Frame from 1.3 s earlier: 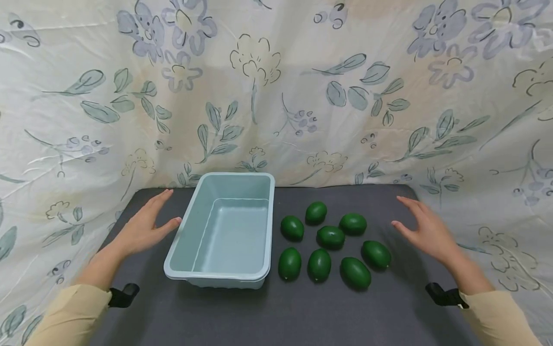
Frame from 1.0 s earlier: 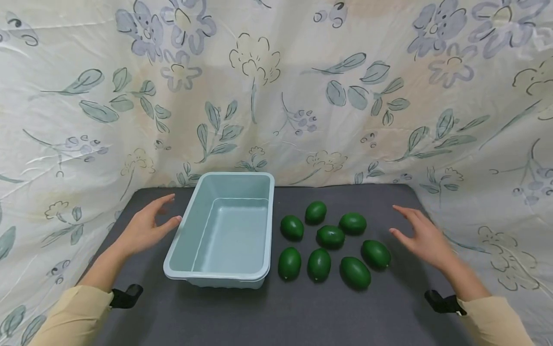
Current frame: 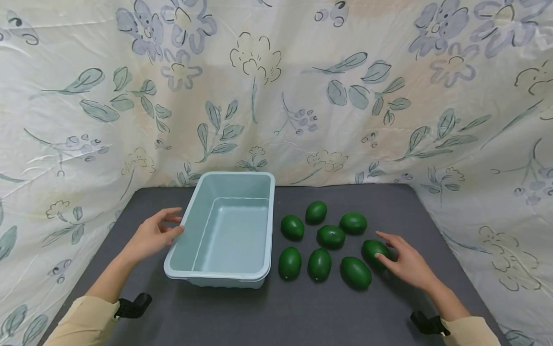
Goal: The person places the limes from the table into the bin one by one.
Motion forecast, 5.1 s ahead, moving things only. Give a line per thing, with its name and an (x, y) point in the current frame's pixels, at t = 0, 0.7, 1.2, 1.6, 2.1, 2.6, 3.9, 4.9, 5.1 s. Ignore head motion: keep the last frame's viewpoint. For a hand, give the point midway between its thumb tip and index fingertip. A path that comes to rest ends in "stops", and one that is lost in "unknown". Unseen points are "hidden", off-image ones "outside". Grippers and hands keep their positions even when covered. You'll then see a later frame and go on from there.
green lime: (375, 254) (376, 253) (376, 252) (377, 245) (368, 231) (354, 220) (308, 199) (265, 192) (257, 191)
right hand: (379, 247) (376, 251) (376, 251) (376, 243) (367, 229) (353, 219) (306, 197) (263, 190) (255, 190)

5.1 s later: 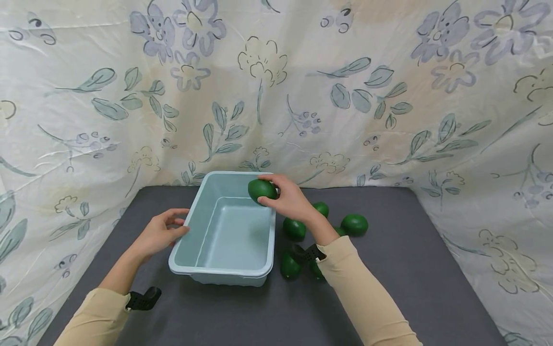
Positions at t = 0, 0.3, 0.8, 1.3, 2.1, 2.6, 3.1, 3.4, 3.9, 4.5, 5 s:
green lime: (262, 190) (251, 192) (235, 197) (223, 257) stops
right hand: (260, 189) (249, 190) (233, 194) (237, 190) (263, 197) (295, 208) (331, 215) (342, 226) (343, 248) (350, 263) (348, 265)

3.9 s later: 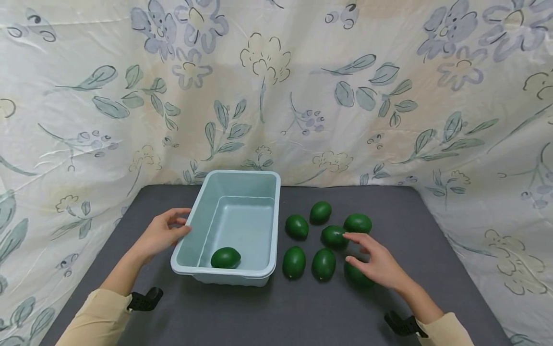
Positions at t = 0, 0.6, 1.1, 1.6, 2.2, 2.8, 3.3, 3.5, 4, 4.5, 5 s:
green lime: (359, 274) (359, 269) (359, 269) (359, 268) (359, 260) (352, 246) (344, 233) (339, 228) (328, 214) (310, 202) (291, 194)
right hand: (347, 248) (353, 263) (352, 266) (351, 265) (351, 257) (346, 243) (336, 229) (332, 224) (318, 209) (300, 199) (281, 191)

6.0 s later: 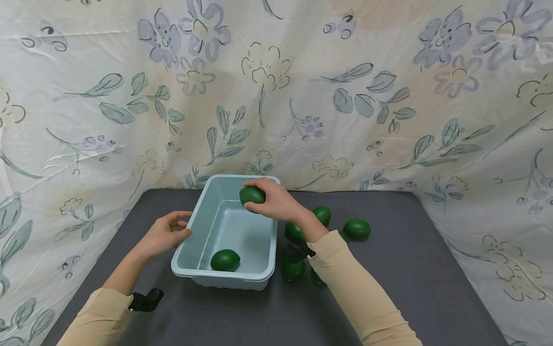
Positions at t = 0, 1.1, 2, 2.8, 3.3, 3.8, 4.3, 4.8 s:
green lime: (252, 196) (237, 219) stops
right hand: (246, 196) (236, 202) (272, 204) (316, 212) (330, 226) (333, 234) (332, 238) (332, 233)

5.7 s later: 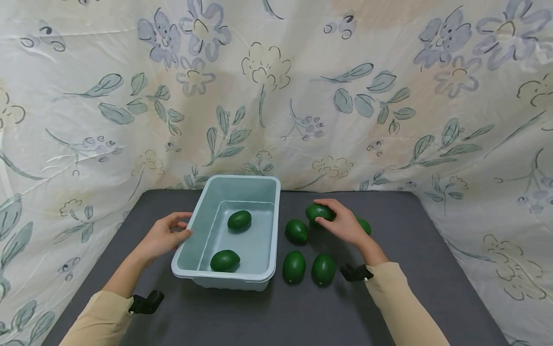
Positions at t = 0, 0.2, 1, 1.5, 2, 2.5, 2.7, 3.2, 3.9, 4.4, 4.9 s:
green lime: (320, 213) (313, 209) (286, 194) (267, 193) (246, 194) (235, 201) (233, 203) (238, 232) stops
right hand: (317, 210) (310, 205) (282, 191) (263, 190) (242, 191) (232, 198) (230, 200) (228, 197) (243, 196) (269, 208) (292, 228)

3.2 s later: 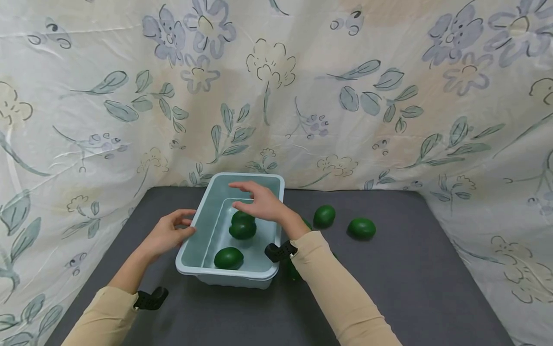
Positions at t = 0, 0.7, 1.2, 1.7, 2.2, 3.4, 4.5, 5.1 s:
green lime: (326, 269) (326, 269) (326, 269) (326, 269) (326, 269) (328, 268) (326, 252) (320, 239)
right hand: (232, 196) (247, 194) (273, 207) (296, 227) (315, 243) (325, 264) (324, 248) (317, 235)

